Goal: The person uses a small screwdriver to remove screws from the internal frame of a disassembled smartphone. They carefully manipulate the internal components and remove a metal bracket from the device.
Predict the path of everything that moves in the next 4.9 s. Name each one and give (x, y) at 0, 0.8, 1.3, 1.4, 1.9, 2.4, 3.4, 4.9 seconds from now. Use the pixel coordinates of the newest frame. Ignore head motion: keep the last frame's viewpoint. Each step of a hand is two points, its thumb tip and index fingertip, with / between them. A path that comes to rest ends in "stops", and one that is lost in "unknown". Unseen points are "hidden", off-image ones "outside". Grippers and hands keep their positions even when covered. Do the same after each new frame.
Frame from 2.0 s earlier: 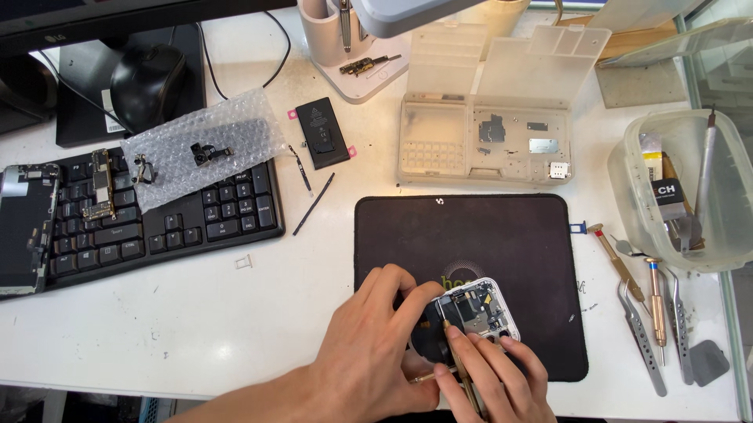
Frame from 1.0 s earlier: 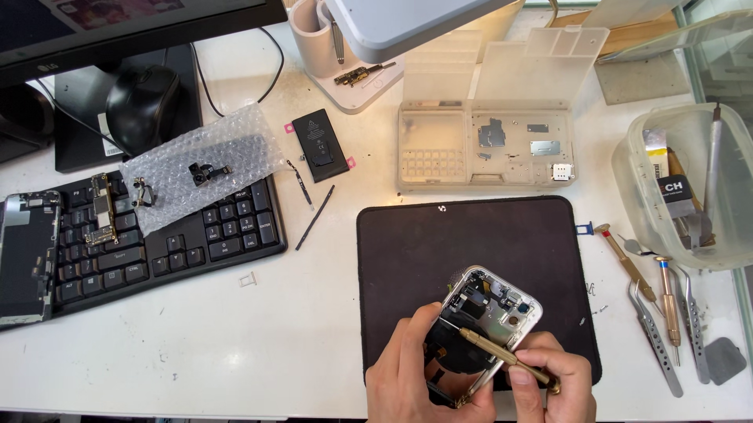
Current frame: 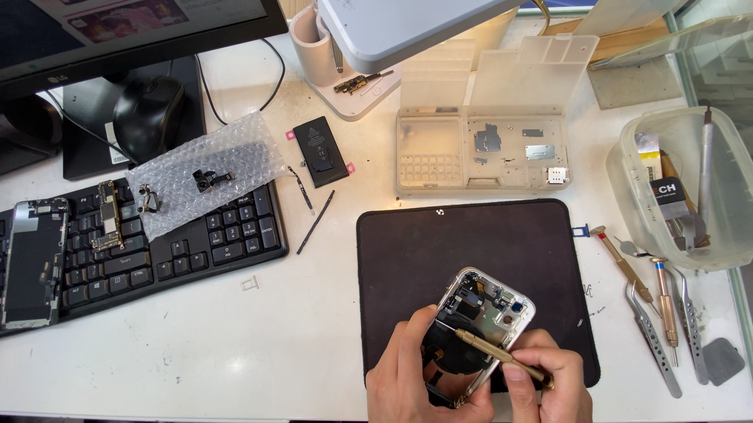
brass precision screwdriver: (495, 352) (491, 347) (488, 347) (488, 347) (488, 346) (503, 346) (495, 345) (516, 344)
left hand: (476, 372)/(431, 307) (473, 373)/(428, 306) (468, 373)/(426, 306) (469, 373)/(427, 306) (470, 373)/(425, 307) (472, 369)/(417, 303) (473, 373)/(428, 304) (472, 379)/(434, 303)
right hand: (514, 359)/(525, 354) (517, 352)/(522, 353) (513, 351)/(514, 359) (512, 353)/(515, 356) (510, 351)/(514, 354) (527, 354)/(531, 358) (515, 353)/(518, 352) (533, 359)/(546, 350)

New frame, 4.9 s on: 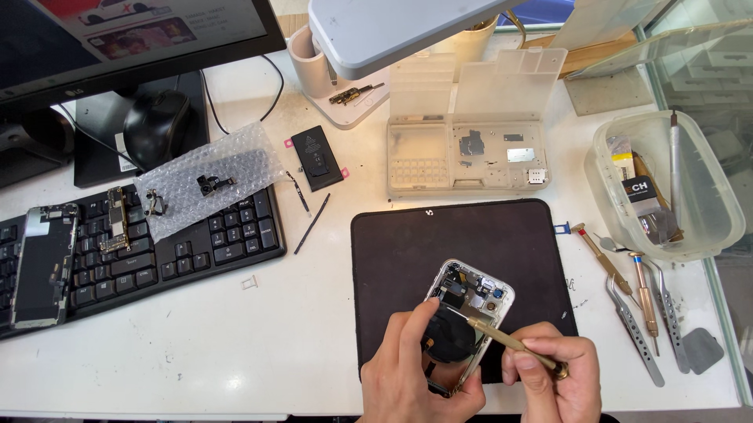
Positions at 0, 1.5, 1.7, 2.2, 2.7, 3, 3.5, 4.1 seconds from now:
brass precision screwdriver: (507, 340) (492, 331) (491, 331) stops
left hand: (465, 372)/(428, 300) (473, 370)/(414, 303) (470, 374)/(413, 299) (472, 374)/(421, 303) stops
right hand: (524, 353)/(536, 345) (507, 344)/(514, 339) (506, 342)/(513, 336) (504, 341)/(511, 343) (498, 346)/(512, 338) (501, 343)/(510, 335) (501, 343)/(509, 335) (500, 343)/(508, 328)

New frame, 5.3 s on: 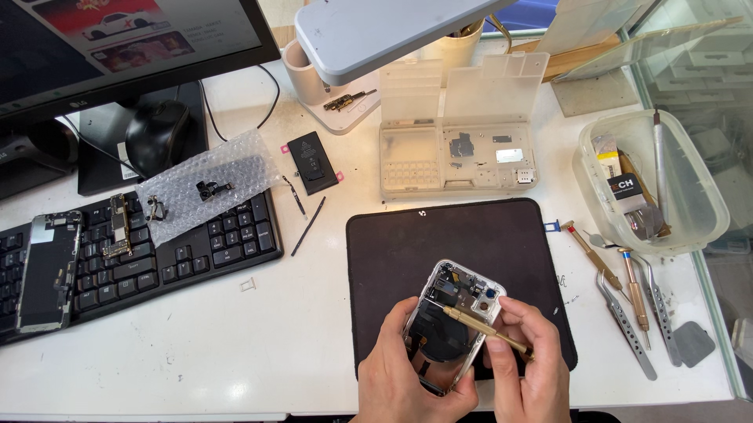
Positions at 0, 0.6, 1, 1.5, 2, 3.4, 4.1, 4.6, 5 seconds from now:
open white smartphone housing: (452, 329) (450, 327) (450, 327) (450, 327) (440, 334) (444, 314) (440, 315) (438, 319) (438, 323)
brass precision screwdriver: (479, 325) (479, 325) (479, 326) (480, 328) (532, 339) (529, 333) (543, 330) (555, 329) (573, 333)
left hand: (464, 369)/(411, 301) (466, 370)/(411, 300) (467, 368)/(411, 299) (466, 369)/(411, 300) (436, 380)/(420, 300) (474, 330)/(472, 314) (422, 271)/(426, 247) (427, 378)/(420, 275) (421, 374)/(419, 278)
right hand: (494, 336)/(510, 301) (491, 337)/(506, 297) (485, 338)/(503, 299) (488, 339)/(494, 327) (547, 344)/(543, 332) (549, 330)/(539, 329) (560, 330)/(556, 324) (567, 331)/(569, 323) (584, 335)/(593, 326)

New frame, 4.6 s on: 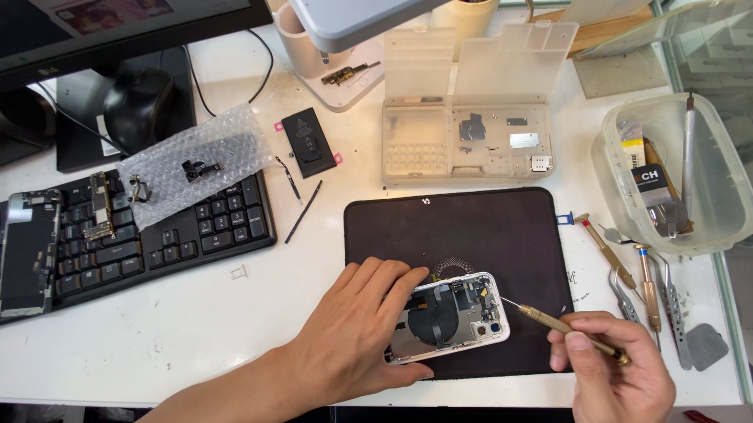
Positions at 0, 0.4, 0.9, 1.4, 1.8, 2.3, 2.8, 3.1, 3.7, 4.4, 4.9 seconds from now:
brass precision screwdriver: (562, 329) (581, 333) (583, 331) (608, 324) (556, 349) (583, 319) (522, 295) (522, 298) (516, 288) (550, 273) (547, 323)
left hand: (423, 381)/(420, 272) (418, 376)/(419, 275) (425, 377)/(426, 284) (444, 366)/(456, 288) (444, 364)/(459, 286) (421, 349)/(458, 288) (425, 349)/(444, 275) (426, 348)/(443, 276) (426, 351)/(441, 274) (425, 354)/(440, 285) (426, 352)/(434, 267)
right hand: (575, 332)/(578, 324) (592, 336)/(602, 328) (602, 335)/(594, 329) (633, 326)/(617, 320) (554, 348)/(587, 325) (561, 324)/(557, 289) (494, 295)/(473, 277) (495, 297)/(474, 284) (492, 294)/(475, 287) (540, 276)/(531, 239) (534, 320)/(539, 293)

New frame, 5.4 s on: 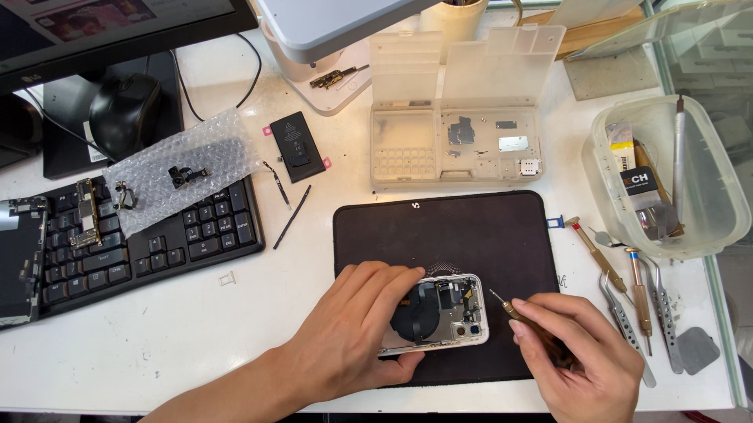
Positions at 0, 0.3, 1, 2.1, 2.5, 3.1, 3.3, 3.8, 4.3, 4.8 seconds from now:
brass precision screwdriver: (533, 328) (534, 332) (452, 337) (441, 331) (440, 330) (435, 329) (441, 346) stops
left hand: (414, 358)/(417, 273) (422, 356)/(397, 252) (425, 357)/(395, 263) (422, 359)/(398, 302) (416, 363)/(399, 301) (413, 376)/(402, 332) (415, 367)/(404, 331) (410, 368)/(396, 335) (410, 373)/(396, 336) (419, 366)/(398, 333)
right hand: (520, 325)/(523, 299) (525, 334)/(536, 320) (456, 380)/(451, 356) (444, 380)/(435, 348) (437, 379)/(427, 346) (430, 376)/(421, 341) (430, 370)/(421, 339) (437, 371)/(422, 342) (431, 377)/(417, 345) (444, 368)/(429, 332)

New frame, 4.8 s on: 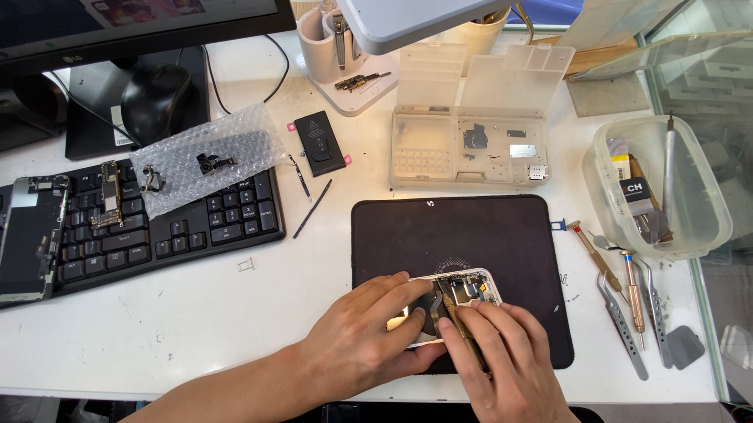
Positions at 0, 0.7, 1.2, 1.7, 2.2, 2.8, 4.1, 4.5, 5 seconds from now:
brass precision screwdriver: (461, 330) (456, 320) (456, 314) (453, 314) (454, 334) (461, 332) (462, 311) stops
left hand: (437, 349)/(419, 317) (433, 352)/(417, 320) (433, 355)/(413, 320) (434, 352)/(414, 318) (425, 351)/(411, 322) (433, 349)/(412, 320) (430, 358)/(423, 308) stops
right hand: (460, 353)/(448, 317) (465, 360)/(455, 318) (472, 362)/(463, 330) (465, 357)/(453, 322) (445, 369)/(435, 329) (457, 353)/(446, 317) (485, 344)/(461, 317) (487, 346)/(461, 321) (485, 349)/(460, 326)

